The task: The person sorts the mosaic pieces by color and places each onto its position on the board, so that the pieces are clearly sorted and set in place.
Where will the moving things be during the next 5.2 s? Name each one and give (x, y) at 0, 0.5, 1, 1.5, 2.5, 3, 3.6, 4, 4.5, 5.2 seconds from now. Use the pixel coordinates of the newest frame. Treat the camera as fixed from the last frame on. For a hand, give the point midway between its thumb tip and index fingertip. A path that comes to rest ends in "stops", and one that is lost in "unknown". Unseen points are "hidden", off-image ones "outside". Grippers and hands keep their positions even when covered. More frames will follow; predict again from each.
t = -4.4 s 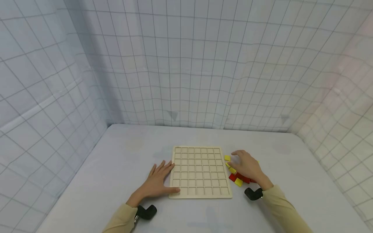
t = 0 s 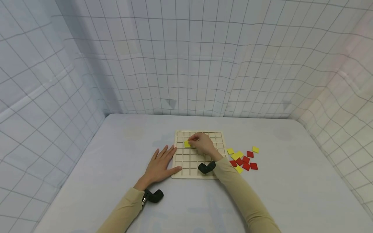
right hand: (182, 141) (182, 142) (181, 142) (181, 143) (190, 143) (205, 143) (219, 149) (222, 150) stops

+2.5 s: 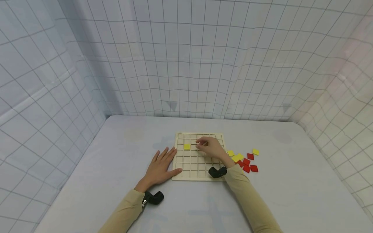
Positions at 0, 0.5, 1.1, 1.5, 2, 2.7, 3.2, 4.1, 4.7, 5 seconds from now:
yellow square mosaic tile: (231, 153) (231, 153) (231, 153) (231, 153) (230, 151) (231, 150) (231, 149) (229, 146) (216, 145) (210, 145)
right hand: (190, 145) (205, 145) (219, 150) (223, 152) (223, 151) (224, 152) (225, 150) (223, 146) (212, 145) (206, 144)

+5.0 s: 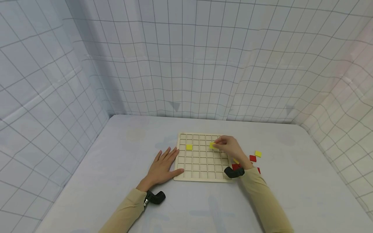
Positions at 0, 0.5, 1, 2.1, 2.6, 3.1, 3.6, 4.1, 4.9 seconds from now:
yellow square mosaic tile: (212, 146) (203, 146) (198, 147) stops
right hand: (208, 145) (199, 145) (194, 145) (191, 145) (191, 145) (191, 146) (192, 147) (194, 149) (218, 152)

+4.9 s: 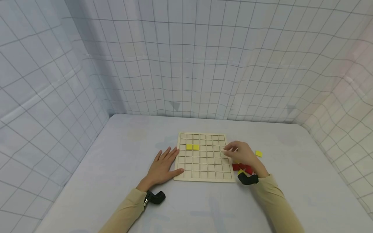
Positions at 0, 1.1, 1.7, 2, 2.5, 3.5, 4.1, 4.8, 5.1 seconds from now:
yellow square mosaic tile: hidden (237, 157) (236, 154) (236, 153) (236, 150) (233, 147) (225, 144) (213, 147) (208, 147)
right hand: (218, 152) (230, 157) (231, 156) (230, 154) (230, 151) (229, 148) (221, 144) (208, 145) (203, 146)

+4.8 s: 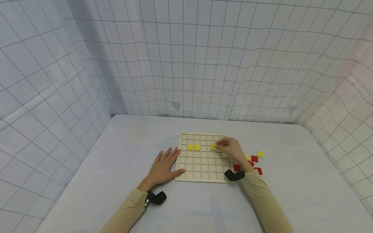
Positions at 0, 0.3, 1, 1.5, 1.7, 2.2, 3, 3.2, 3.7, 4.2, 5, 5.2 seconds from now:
yellow square mosaic tile: (214, 147) (209, 147) (203, 148) stops
right hand: (209, 146) (204, 146) (200, 146) (199, 145) (199, 146) (199, 146) (199, 147) (199, 148) (204, 148) (216, 147) (233, 153) (236, 156)

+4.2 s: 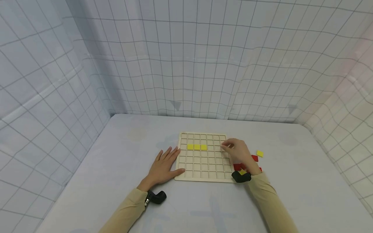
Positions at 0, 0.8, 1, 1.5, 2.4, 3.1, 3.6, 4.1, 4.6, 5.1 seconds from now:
yellow square mosaic tile: (245, 157) (245, 157) (245, 157) (245, 156) (242, 152) (240, 150) (237, 149) (234, 147) (224, 146) (215, 147)
right hand: (216, 146) (233, 153) (236, 155) (239, 157) (235, 153) (235, 151) (232, 149) (229, 147) (220, 146) (210, 146)

